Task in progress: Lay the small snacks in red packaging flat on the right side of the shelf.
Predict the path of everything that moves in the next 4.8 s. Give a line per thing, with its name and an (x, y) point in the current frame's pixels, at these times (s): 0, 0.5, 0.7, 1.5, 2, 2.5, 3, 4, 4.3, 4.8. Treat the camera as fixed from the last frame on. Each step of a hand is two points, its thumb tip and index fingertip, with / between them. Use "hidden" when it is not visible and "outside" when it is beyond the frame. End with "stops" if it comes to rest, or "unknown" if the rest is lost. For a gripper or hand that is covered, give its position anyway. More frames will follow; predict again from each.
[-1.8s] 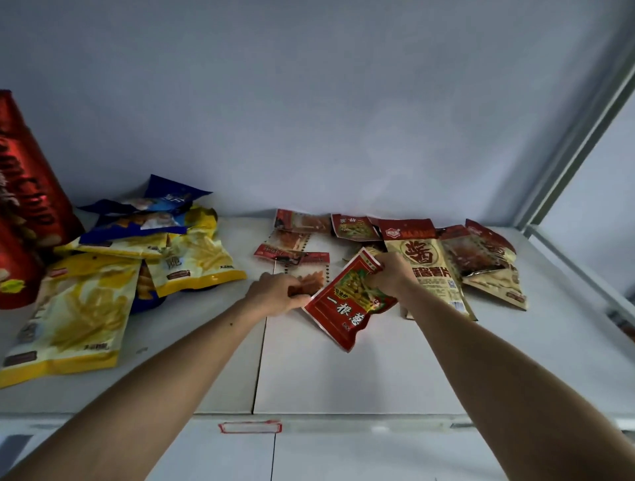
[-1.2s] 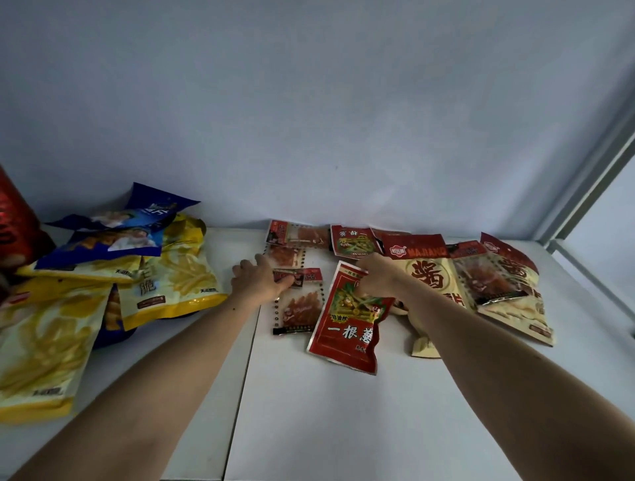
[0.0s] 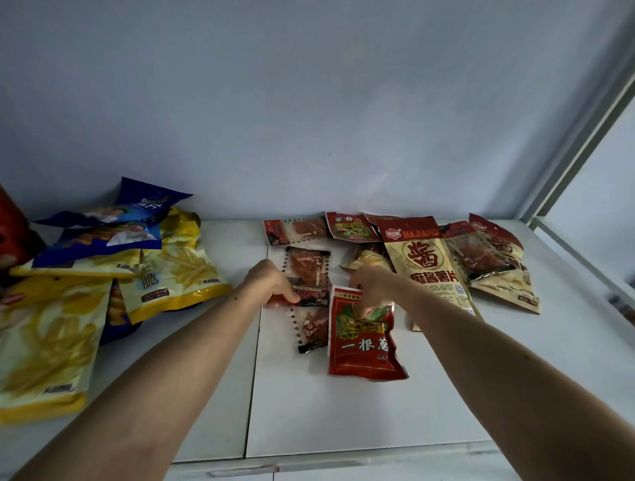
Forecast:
red snack packet with green picture: (363, 335) (356, 325) (343, 304) (340, 309) (339, 312) (362, 333) (523, 329) (630, 303) (612, 297) (576, 273)
clear red-topped spicy snack packet: (313, 322) (284, 322) (282, 291) (284, 284) (284, 291) (288, 311) (379, 300) (545, 278) (523, 275) (466, 266)
clear red-topped spicy snack packet: (306, 275) (309, 272) (302, 255) (292, 255) (302, 256) (295, 266) (393, 241) (548, 243) (521, 242) (466, 233)
brown sesame paste chip bag: (429, 269) (429, 269) (429, 269) (429, 269) (429, 269) (429, 269) (429, 269) (429, 269) (423, 272) (365, 311)
left hand: (299, 301)/(283, 286) (282, 293)/(280, 270) (279, 269)/(271, 250) (340, 244)/(334, 230) (300, 284)/(265, 256) (293, 289)/(264, 269) (391, 266)/(354, 233) (569, 272)/(542, 253) (537, 274)/(511, 248) (475, 264)/(454, 236)
right hand: (354, 313)/(352, 295) (347, 294)/(345, 282) (335, 272)/(334, 250) (385, 245)/(403, 238) (325, 309)/(362, 261) (344, 332)/(374, 286) (490, 321)/(516, 270) (593, 284)/(613, 280) (575, 282)/(591, 278) (534, 259)/(547, 256)

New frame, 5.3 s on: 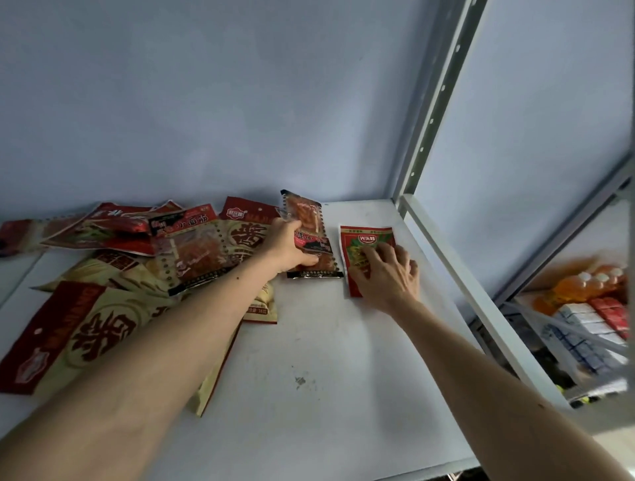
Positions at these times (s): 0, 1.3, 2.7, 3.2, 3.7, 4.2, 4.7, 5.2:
red snack packet with green picture: (369, 260) (361, 259) (361, 259) (377, 234) (379, 225) stops
clear red-topped spicy snack packet: (315, 258) (274, 221) (316, 231) (312, 236) (320, 218) stops
clear red-topped spicy snack packet: (305, 220) (358, 233) (324, 282) (325, 278) (329, 254) (311, 249) stops
clear red-topped spicy snack packet: (192, 249) (192, 249) (192, 249) (192, 249) (192, 249) (192, 249) (183, 247) (232, 240)
left hand: (319, 260)/(298, 224) (294, 220)/(272, 183) (301, 261)/(301, 206) (362, 296)/(343, 256) (361, 269)/(348, 234) (225, 257)/(217, 232) (172, 290)/(166, 261) (191, 294)/(186, 253)
right hand: (350, 265)/(363, 245) (373, 223)/(367, 209) (328, 276)/(343, 267) (371, 263)/(376, 247) (377, 253)/(378, 230) (253, 250)/(265, 244) (187, 278)/(246, 239) (259, 258)/(266, 241)

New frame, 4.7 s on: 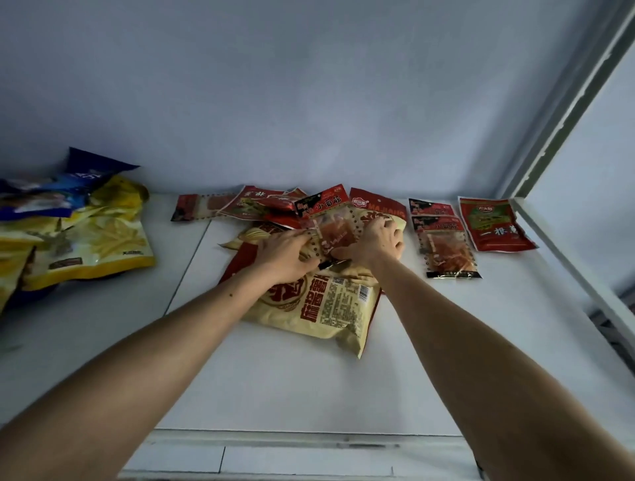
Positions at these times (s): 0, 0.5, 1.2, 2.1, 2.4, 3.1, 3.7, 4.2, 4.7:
clear red-topped spicy snack packet: (332, 224) (376, 222) (462, 273) stops
brown sesame paste chip bag: (301, 296) (301, 296) (301, 296) (301, 296) (301, 296) (301, 296) (289, 319) (306, 314) (367, 241)
brown sesame paste chip bag: (377, 226) (377, 226) (379, 240) (384, 238) (399, 239) (360, 231) (356, 216) stops
brown sesame paste chip bag: hidden hidden (366, 234) (366, 234) (366, 230) (280, 229) (262, 234) stops
left hand: (322, 259)/(311, 236) (342, 262)/(332, 230) (410, 279)/(381, 238) (366, 242)/(355, 227) (358, 262)/(355, 233) (304, 250)/(291, 222) (346, 261)/(345, 250) (336, 252)/(326, 263) (357, 174)/(321, 192)
right hand: (332, 251)/(376, 224) (398, 239)/(402, 226) (488, 289)/(471, 267) (393, 255)/(409, 236) (419, 247)/(424, 225) (381, 236)/(382, 220) (331, 295)/(354, 294) (361, 299)/(357, 284) (377, 258)/(390, 237)

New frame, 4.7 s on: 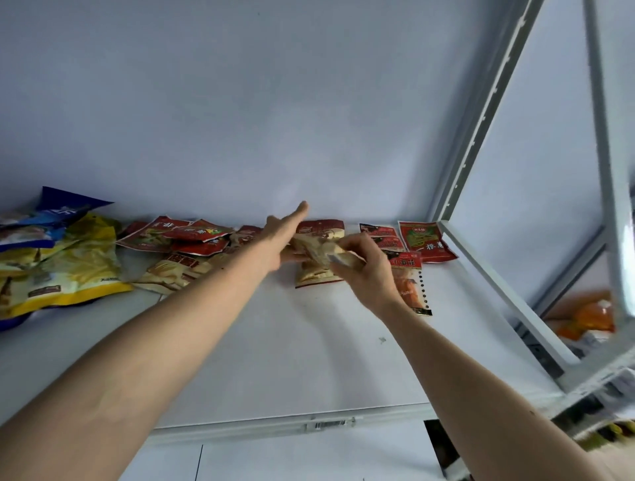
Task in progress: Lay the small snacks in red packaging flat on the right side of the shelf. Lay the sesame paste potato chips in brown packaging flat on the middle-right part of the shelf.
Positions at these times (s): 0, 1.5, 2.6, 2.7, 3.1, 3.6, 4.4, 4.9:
brown sesame paste chip bag: (319, 252) (313, 272) stops
brown sesame paste chip bag: (236, 244) (232, 259) (235, 258) (246, 251) (302, 244) (335, 305) (340, 243) (340, 243)
brown sesame paste chip bag: (175, 273) (175, 273) (174, 284) (172, 284) (195, 301) (258, 307) (334, 334) (332, 311)
left hand: (311, 203)/(283, 219) (190, 238)/(185, 224) (181, 281)/(160, 277) (177, 283)/(169, 286) (192, 305)/(187, 314) (259, 340)/(258, 325) (339, 345)/(307, 332) (327, 310)/(301, 293)
right hand: (329, 266)/(337, 249) (227, 265)/(253, 267) (220, 260)/(242, 258) (232, 253)/(253, 250) (284, 265)/(310, 254) (338, 352)/(357, 327) (330, 333)/(358, 321) (330, 314)/(347, 293)

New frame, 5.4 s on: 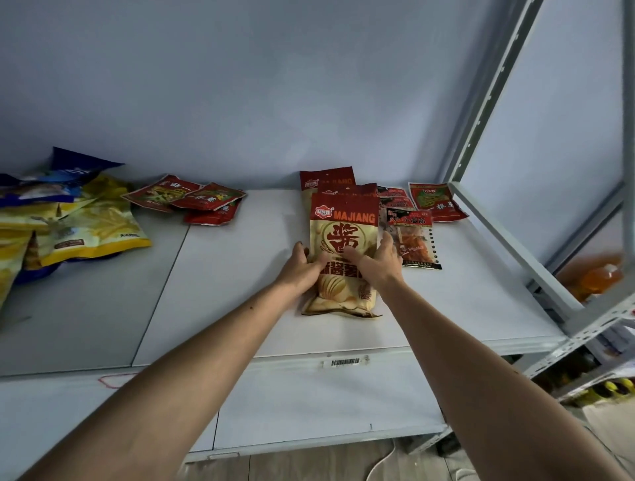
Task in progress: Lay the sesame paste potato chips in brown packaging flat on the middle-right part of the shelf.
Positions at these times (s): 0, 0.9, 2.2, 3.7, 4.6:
red snack packet with green picture: (162, 193) (166, 189) (184, 203) (212, 167) (409, 178)
red snack packet with green picture: (208, 197) (208, 197) (234, 210) (252, 176) (453, 208)
red snack packet with green picture: (212, 214) (212, 214) (226, 229) (218, 201) (432, 235)
left hand: (330, 248)/(302, 239) (156, 195)/(146, 188) (162, 194)/(159, 169) (190, 103)/(217, 135) (423, 206)/(410, 198)
right hand: (345, 247)/(385, 233) (213, 203)/(236, 195) (222, 227)/(245, 214) (239, 199)/(252, 184) (441, 223)/(446, 223)

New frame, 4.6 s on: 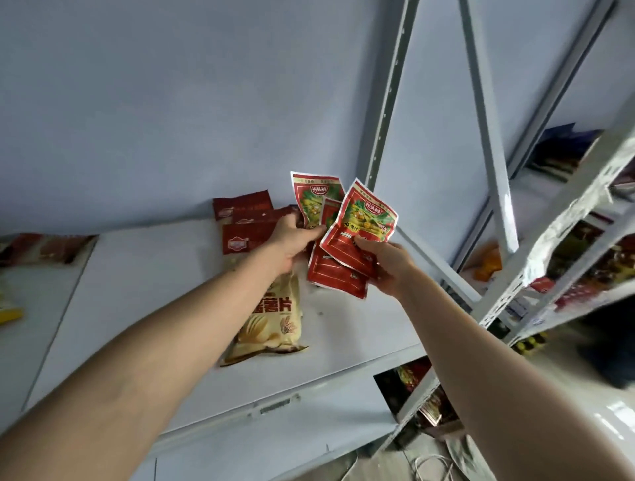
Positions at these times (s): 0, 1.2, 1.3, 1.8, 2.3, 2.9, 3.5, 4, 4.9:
clear red-topped spicy snack packet: (45, 249) (45, 249) (45, 249) (45, 249) (45, 249) (45, 249) (45, 249) (45, 249) (90, 280)
red snack packet with green picture: (316, 200) (351, 215) (349, 214) (354, 214) (354, 215) (354, 215) (354, 215) hidden hidden
red snack packet with green picture: (359, 227) (389, 222) (389, 227) (395, 242) (395, 279) (392, 279) (392, 279) hidden hidden
red snack packet with green picture: (339, 260) (388, 245) (378, 243) (378, 243) (378, 243) (378, 243) (378, 243) hidden hidden
left hand: (331, 229)/(320, 221) (355, 229)/(354, 227) (354, 228)/(352, 228) (362, 248)/(358, 223) (363, 238)/(357, 216) (338, 235)/(337, 209) (109, 272)/(96, 240) outside outside
right hand: (350, 244)/(355, 241) (383, 232)/(394, 226) (384, 238)/(393, 230) (392, 249)/(412, 235) (393, 273)/(417, 251) (368, 258)/(386, 242) (163, 246)/(183, 223) (55, 268)/(71, 251) (97, 275)/(122, 269)

